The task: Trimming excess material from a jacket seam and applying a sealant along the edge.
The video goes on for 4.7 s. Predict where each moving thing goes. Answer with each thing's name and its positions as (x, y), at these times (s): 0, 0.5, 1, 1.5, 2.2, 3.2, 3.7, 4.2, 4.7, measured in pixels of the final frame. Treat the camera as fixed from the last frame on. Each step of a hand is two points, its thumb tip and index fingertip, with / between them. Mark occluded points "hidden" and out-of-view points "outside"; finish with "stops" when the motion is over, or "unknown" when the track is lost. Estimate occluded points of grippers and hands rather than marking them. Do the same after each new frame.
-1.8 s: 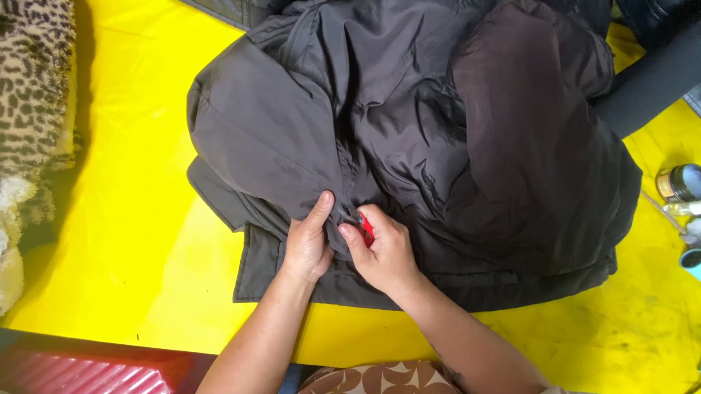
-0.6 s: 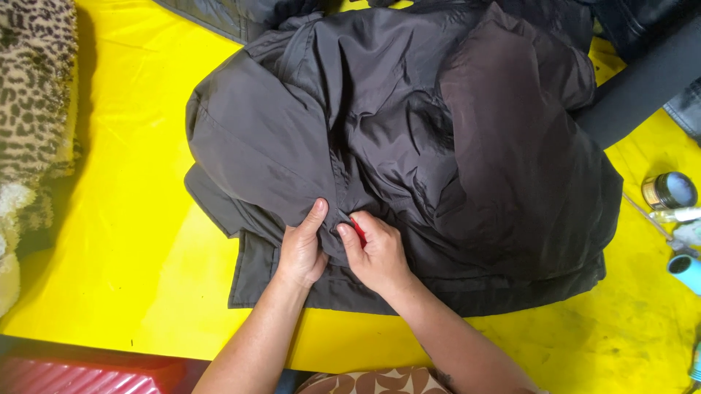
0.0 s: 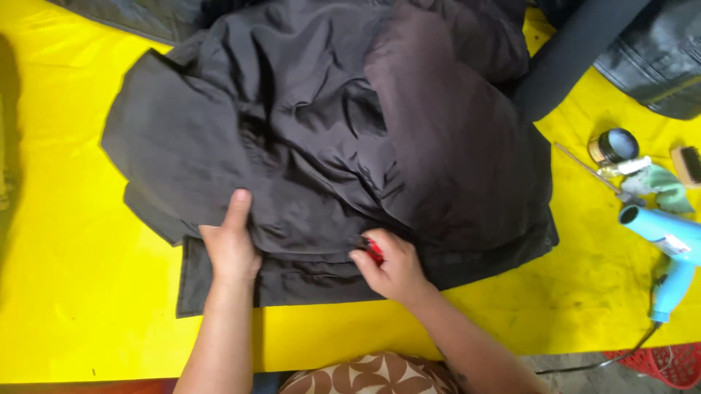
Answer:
dark gray jacket: (334, 148) (343, 153) (355, 156) (346, 158) (341, 165) (352, 162) (351, 163) stops
red thread snips: (373, 251) (395, 252) (397, 253) (413, 250) (408, 273) (327, 265) (324, 230) (325, 230) (330, 235)
left hand: (238, 188)/(220, 180) (255, 206)/(236, 206) (234, 217)/(219, 204) (203, 215)/(187, 203) (341, 303)/(338, 247) (286, 317)/(280, 290) (252, 323)/(253, 312) (270, 271)/(270, 273) (268, 264)/(274, 261)
right hand: (355, 250)/(361, 241) (378, 254)/(382, 244) (382, 256)/(384, 247) (398, 246)/(397, 244) (386, 274)/(394, 257) (298, 280)/(306, 247) (302, 240)/(309, 218) stops

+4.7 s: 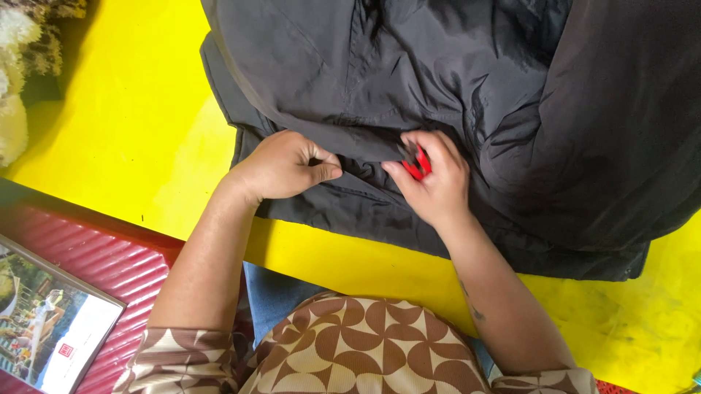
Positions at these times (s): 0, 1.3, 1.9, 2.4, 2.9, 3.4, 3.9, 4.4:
dark gray jacket: (476, 93) (466, 95) (462, 92) (450, 90) (455, 94) (453, 85) (458, 105) (431, 106)
red thread snips: (416, 164) (437, 179) (480, 194) (457, 205) (460, 208) (462, 211) (519, 256) (503, 228)
left hand: (340, 172)/(344, 171) (392, 183)/(399, 185) (391, 210)/(386, 185) (336, 182)/(324, 172) (392, 247)/(393, 242) (347, 250)/(347, 211) (302, 219)/(290, 186) (418, 217)/(423, 188)
right hand: (387, 161)/(405, 139) (419, 203)/(420, 198) (457, 207)/(470, 208) (442, 218)/(453, 224) (442, 215)/(452, 221) (440, 214)/(444, 215) (484, 261)/(498, 244) (485, 233)/(495, 233)

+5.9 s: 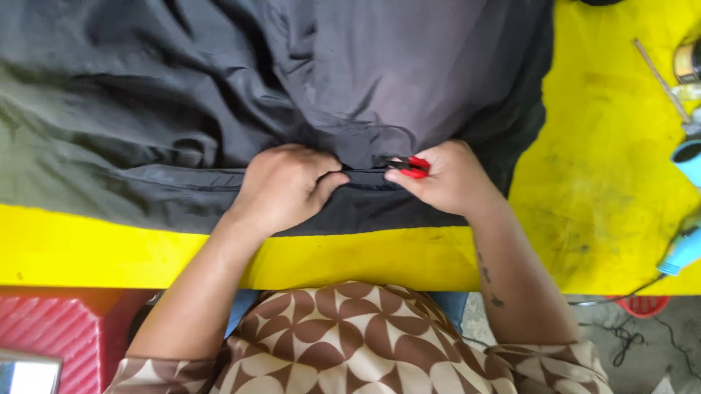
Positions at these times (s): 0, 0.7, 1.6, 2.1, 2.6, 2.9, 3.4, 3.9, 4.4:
dark gray jacket: (246, 66) outside (243, 12) (188, 10) (182, 16) (192, 25) (191, 15) outside outside
red thread snips: (411, 167) (405, 178) (400, 191) (425, 183) (424, 176) (448, 193) (462, 180) (478, 197) (351, 211)
left hand: (341, 177)/(335, 177) (343, 178)/(328, 183) (347, 199)/(328, 193) (282, 163)/(270, 176) (338, 189)/(337, 186) (333, 183)/(334, 184) (333, 186)/(336, 186) (346, 201)/(334, 186) (354, 229)/(317, 207)
right hand: (400, 180)/(409, 174) (392, 174)/(413, 183) (382, 184)/(412, 198) (408, 189)/(419, 183) (403, 188)/(405, 176) (427, 203)/(434, 186) (439, 178)/(436, 177) (454, 183)/(447, 174) (356, 207)/(328, 203)

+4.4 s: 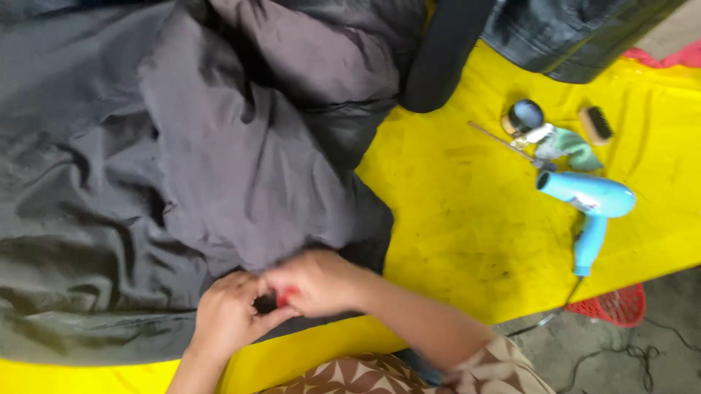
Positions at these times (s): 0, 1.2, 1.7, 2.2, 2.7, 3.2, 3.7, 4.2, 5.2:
dark gray jacket: (153, 164) (201, 199) (224, 210) (222, 213) (214, 214) (206, 229) (177, 238) (162, 236) (165, 228)
red thread snips: (285, 295) (394, 225) (421, 215) (418, 216) (417, 216) (346, 279) (363, 256) (366, 254) (372, 236)
left hand: (296, 312)/(262, 302) (345, 279)/(341, 261) (336, 258)/(341, 258) (330, 253)/(340, 249) (333, 291)/(332, 293) (327, 311)/(328, 301) (300, 343)/(298, 324) (300, 352)/(296, 327) (303, 359)/(300, 332)
right hand: (288, 292)/(265, 294) (375, 226)/(368, 221) (406, 208)/(400, 204) (401, 209)/(395, 205) (400, 210)/(395, 208) (329, 282)/(335, 267) (347, 256)/(349, 250) (346, 258)/(358, 252) (354, 242)/(366, 222)

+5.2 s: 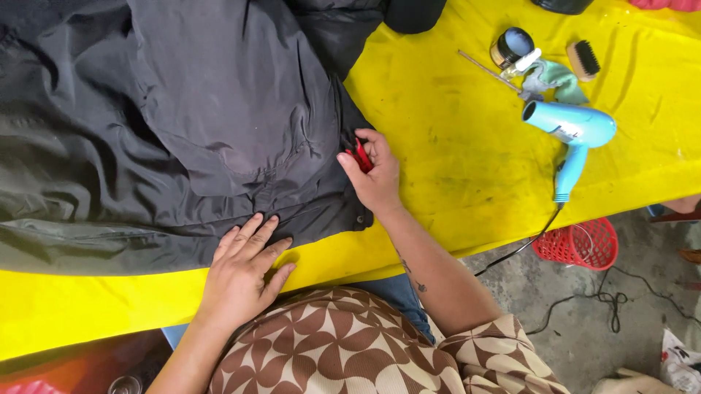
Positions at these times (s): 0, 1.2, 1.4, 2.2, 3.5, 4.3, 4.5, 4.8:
dark gray jacket: (142, 115) (117, 64) (117, 58) (159, 62) (147, 66) stops
red thread snips: (360, 155) (341, 86) (339, 57) (378, 108) (403, 117) stops
cloth-tipped applicator stick: (494, 74) (494, 74) (494, 74) (494, 74) (466, 127) (474, 124) (471, 129) (467, 131)
left hand: (292, 265)/(289, 243) (313, 141)/(316, 118) (302, 130)/(296, 77) (289, 91)/(292, 75) (275, 99)/(269, 85) (301, 170)/(292, 152) (314, 188)/(312, 170) (350, 184)/(357, 156)
right hand: (342, 155)/(355, 137) (329, 96)/(345, 95) (321, 63)/(343, 67) (382, 107)/(387, 103) (449, 130)/(456, 130) (468, 108)/(484, 88) (465, 119)/(469, 116) (525, 76)/(563, 61)

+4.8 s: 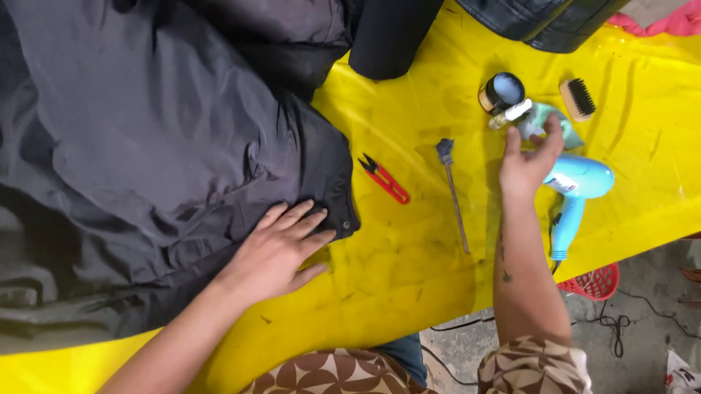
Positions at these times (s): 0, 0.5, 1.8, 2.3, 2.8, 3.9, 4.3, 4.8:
cloth-tipped applicator stick: (455, 195) (455, 195) (455, 195) (455, 195) (455, 195) (395, 211) (377, 198) (357, 214)
small clear bottle with white cap: (510, 114) (514, 122) (353, 176) (423, 149) (491, 135) stops
left hand: (324, 267)/(332, 235) (315, 192)/(322, 186) (271, 162)/(289, 144) (297, 181)/(300, 152) (299, 187)/(304, 161) (308, 208)/(307, 180) (299, 218)/(299, 177) (286, 209)/(297, 181)
right hand: (514, 129)/(554, 116) (508, 119)/(523, 109) (343, 175)/(337, 156) (410, 148)/(421, 130) (474, 138)/(491, 135) (374, 191)/(372, 168) (331, 186)/(327, 165) (304, 204)/(300, 183)

